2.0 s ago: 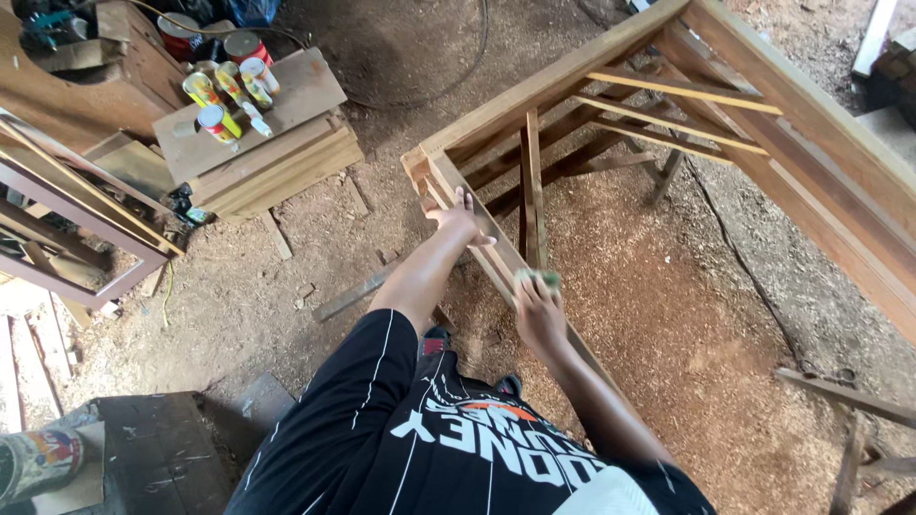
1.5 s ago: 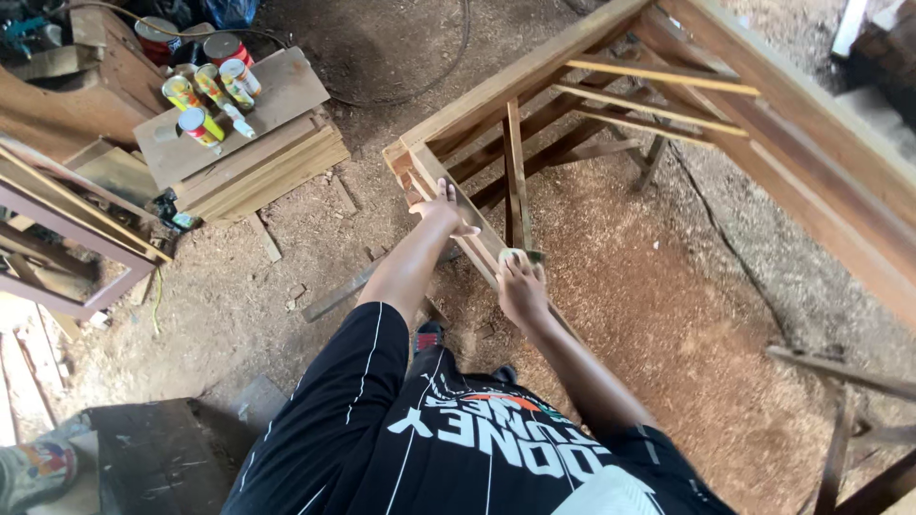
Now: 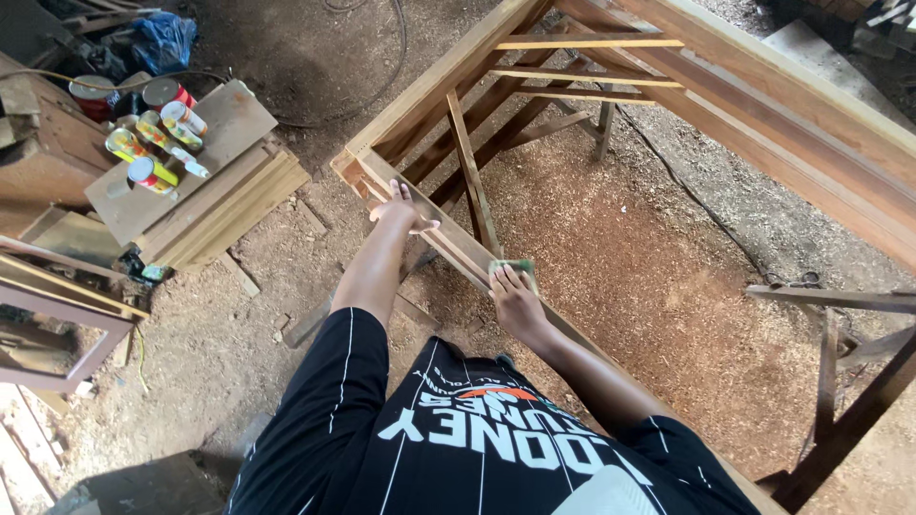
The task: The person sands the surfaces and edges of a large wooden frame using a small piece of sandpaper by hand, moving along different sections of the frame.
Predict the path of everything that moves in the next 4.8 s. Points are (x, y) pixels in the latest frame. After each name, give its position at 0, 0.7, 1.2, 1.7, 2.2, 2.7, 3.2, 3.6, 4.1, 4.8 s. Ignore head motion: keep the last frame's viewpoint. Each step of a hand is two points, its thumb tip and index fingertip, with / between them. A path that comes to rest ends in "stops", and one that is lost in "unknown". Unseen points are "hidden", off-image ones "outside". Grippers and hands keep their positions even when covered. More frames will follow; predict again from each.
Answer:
small green-backed sandpaper piece: (512, 272) (496, 255) (501, 258) (512, 271) (520, 284) (537, 294) (539, 302) (526, 282) (523, 278) (537, 292)
left hand: (439, 226)/(404, 193) (437, 228)/(406, 196) (433, 225)/(404, 194) (434, 231)/(405, 191) (435, 231)/(408, 197) (490, 265)/(455, 222) (493, 274)/(463, 235) (487, 267)/(464, 234) stops
right hand: (494, 294)/(494, 276) (482, 271)/(480, 258) (482, 270)/(485, 255) (491, 290)/(495, 269) (497, 304)/(494, 282) (522, 319)/(516, 299) (517, 328)/(519, 304) (512, 302)/(508, 284) (509, 296)/(507, 280) (527, 319)/(522, 299)

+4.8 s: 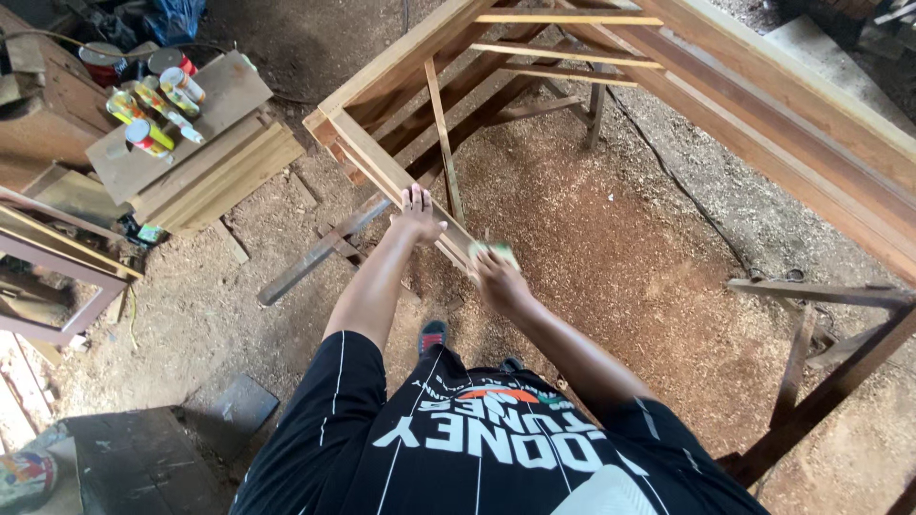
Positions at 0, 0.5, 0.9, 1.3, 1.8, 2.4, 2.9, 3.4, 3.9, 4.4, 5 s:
small green-backed sandpaper piece: (494, 255) (492, 252) (526, 288) (517, 281) (493, 261) (501, 268) (494, 255) (508, 269) (586, 352) (578, 354) (544, 310)
left hand: (447, 222)/(425, 190) (447, 225)/(424, 191) (448, 224)/(425, 191) (454, 229)/(425, 192) (459, 238)/(429, 193) (459, 239)/(426, 192) (459, 240)/(429, 190) (464, 241)/(440, 200) (511, 302)/(507, 272) stops
right hand: (482, 279)/(479, 260) (480, 274)/(477, 254) (503, 312)/(505, 288) (498, 305)/(499, 287) (482, 285)/(475, 265) (484, 289)/(483, 274) (472, 272)/(477, 252) (488, 286)/(491, 266) (566, 379)/(569, 354) (574, 379)/(575, 361) (523, 322)/(530, 301)

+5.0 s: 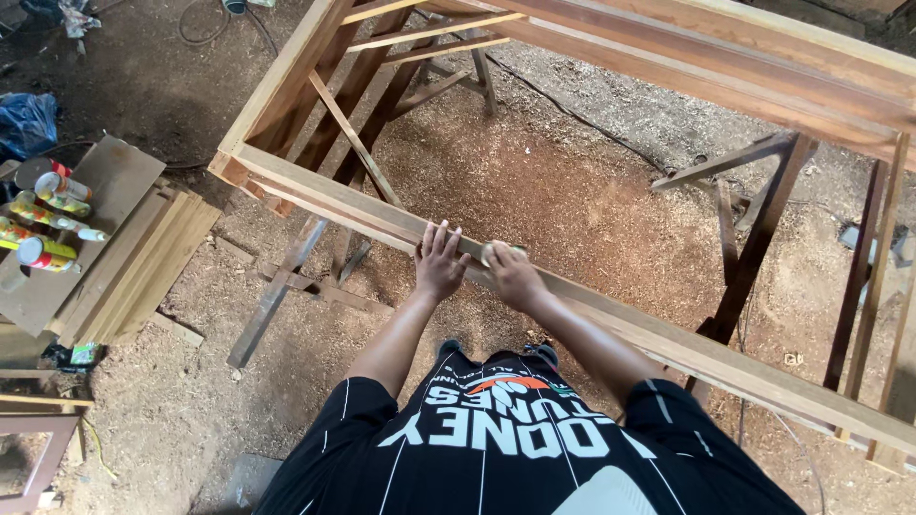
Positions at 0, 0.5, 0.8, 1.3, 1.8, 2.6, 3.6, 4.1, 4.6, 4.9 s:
small green-backed sandpaper piece: (504, 253) (554, 272) (489, 247) (509, 258) (529, 264) (514, 253) (616, 298) (598, 291) (579, 286) (635, 305)
left hand: (468, 256)/(457, 231) (463, 252)/(459, 234) (469, 218)/(466, 217) (470, 214)/(463, 224) (467, 210)/(461, 220) stops
right hand: (491, 271)/(490, 251) (535, 286)/(532, 267) (470, 258)/(466, 248) (497, 266)/(491, 256) (515, 279)/(507, 274) (497, 271)/(492, 258) (599, 314)/(589, 303) (581, 308)/(570, 295) (565, 302)/(556, 288) (612, 318)/(609, 303)

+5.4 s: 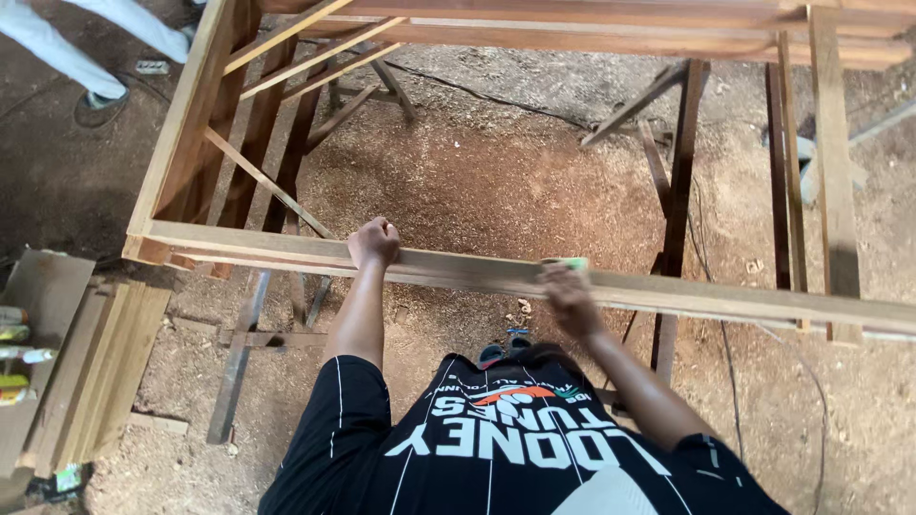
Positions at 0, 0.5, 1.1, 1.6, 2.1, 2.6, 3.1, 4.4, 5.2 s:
small green-backed sandpaper piece: (565, 267) (543, 263) (608, 266) (725, 278) (728, 280) (729, 283) (698, 285) (782, 288) (794, 302)
left hand: (388, 224)/(386, 236) (388, 227)/(387, 235) (514, 236)/(512, 231) (573, 242)/(560, 247) (567, 244)/(555, 253) (571, 242)/(559, 245) (567, 240)/(554, 246) (629, 253)/(612, 256) (623, 253)/(607, 256)
right hand: (549, 281)/(541, 276) (523, 281)/(521, 266) (590, 269)/(582, 279) (695, 281)/(700, 271) (696, 284)/(681, 285) (717, 300)/(704, 278) (684, 301)/(677, 286) (767, 295)/(758, 286) (782, 301)/(767, 306)

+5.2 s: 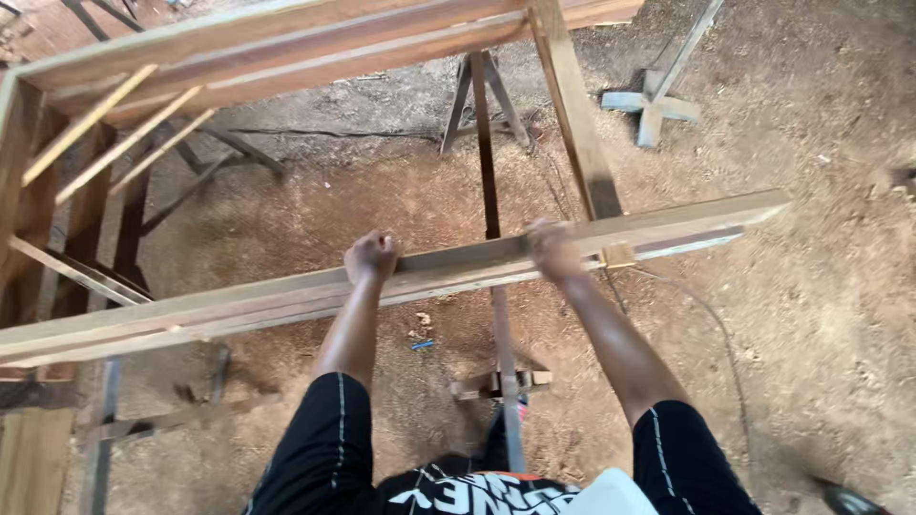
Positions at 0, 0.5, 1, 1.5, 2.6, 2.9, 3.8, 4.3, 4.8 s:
small green-backed sandpaper piece: (550, 233) (564, 231) (554, 243) (617, 215) (666, 210) (665, 210) (615, 202) (677, 193) (714, 196)
left hand: (386, 234)/(381, 241) (379, 232)/(376, 240) (380, 231)/(375, 237) (478, 212)/(478, 213) (493, 209)/(488, 217) (495, 210)/(493, 223) (566, 202)/(551, 196) (618, 210)/(567, 217) (623, 214)/(572, 219)
right hand: (536, 236)/(534, 244) (544, 234)/(555, 225) (534, 238)/(533, 236) (604, 222)/(599, 223) (645, 213)/(635, 217) (652, 230)/(637, 215) (609, 226)/(589, 211) (675, 218)/(654, 208) (710, 219)/(689, 214)

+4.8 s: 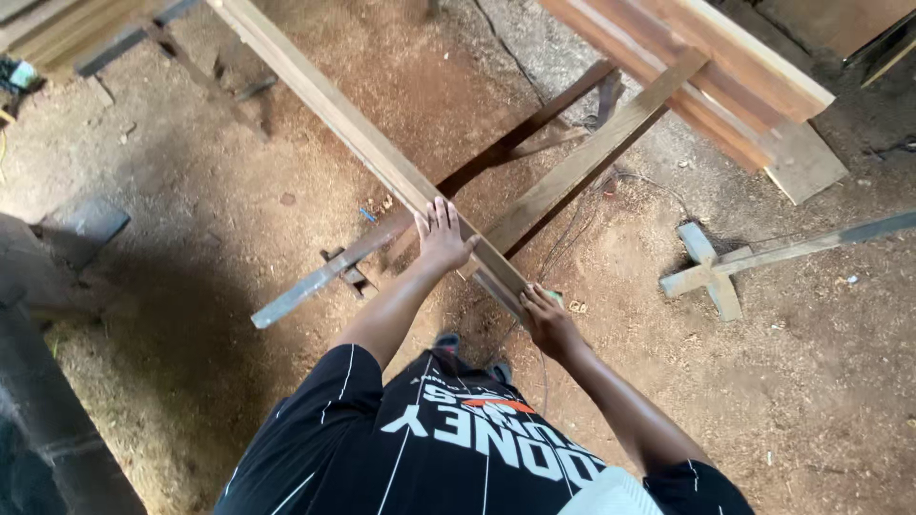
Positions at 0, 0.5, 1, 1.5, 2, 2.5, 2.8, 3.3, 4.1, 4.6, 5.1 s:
small green-backed sandpaper piece: (545, 298) (544, 292) (525, 275) (534, 282) (545, 288) (566, 303) (609, 324) (690, 270) (819, 191) (822, 82) (781, 72)
left hand: (477, 234)/(448, 200) (477, 231)/(444, 199) (476, 231)/(445, 197) (490, 250)/(467, 216) (522, 288)/(498, 263) (547, 305)/(520, 279) (567, 300)/(550, 276) (667, 271)/(664, 262) (781, 209)/(773, 203) (747, 130)/(729, 119) (790, 69)/(765, 49)
right hand: (522, 305)/(520, 290) (521, 297)/(520, 286) (503, 287)/(502, 271) (512, 292)/(508, 279) (532, 310)/(522, 294) (552, 326)/(543, 313) (599, 326)/(594, 320) (709, 268)/(698, 265) (836, 194)/(819, 182) (817, 84)/(811, 78) (797, 79)/(782, 68)

